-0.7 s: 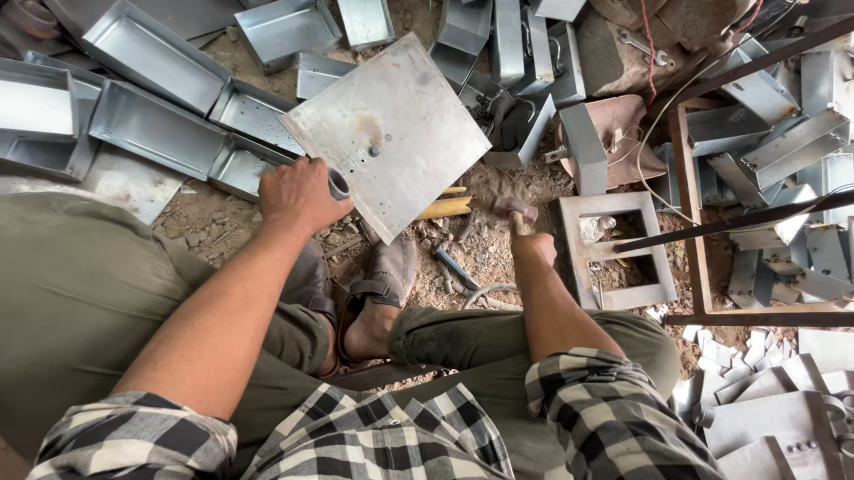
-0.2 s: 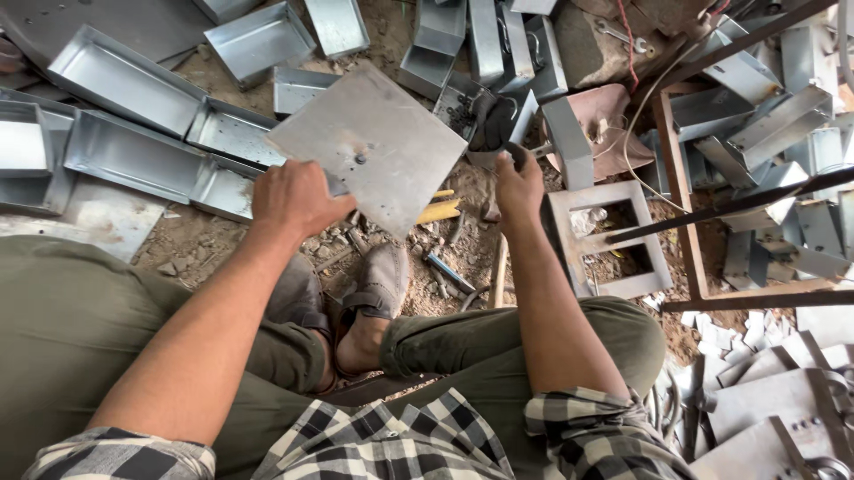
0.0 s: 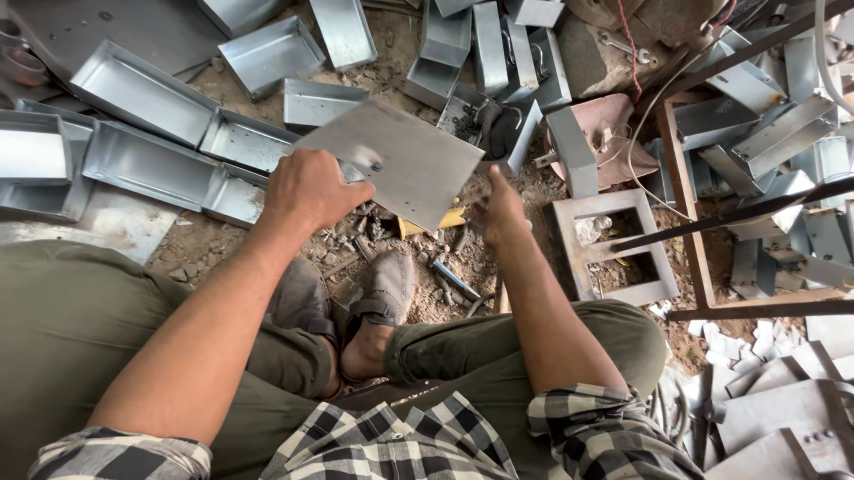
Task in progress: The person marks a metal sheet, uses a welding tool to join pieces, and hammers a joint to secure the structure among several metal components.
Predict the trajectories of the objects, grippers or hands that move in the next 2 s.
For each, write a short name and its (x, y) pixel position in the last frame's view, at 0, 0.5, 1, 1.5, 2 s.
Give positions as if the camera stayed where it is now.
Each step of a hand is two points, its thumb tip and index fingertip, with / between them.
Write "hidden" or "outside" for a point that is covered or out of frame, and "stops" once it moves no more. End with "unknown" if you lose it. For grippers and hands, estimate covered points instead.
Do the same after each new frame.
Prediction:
square metal sheet with attached bracket: (390, 161) (402, 147) (409, 140) (403, 135) (407, 124)
left hand: (368, 194)/(335, 197) (326, 178)/(300, 190) (305, 178)/(297, 195) (288, 166)/(286, 182) (287, 148)/(292, 165)
right hand: (492, 169)/(480, 180) (465, 143)/(478, 126) (458, 131)/(481, 103) (467, 132)/(474, 105) (328, 225)/(399, 194)

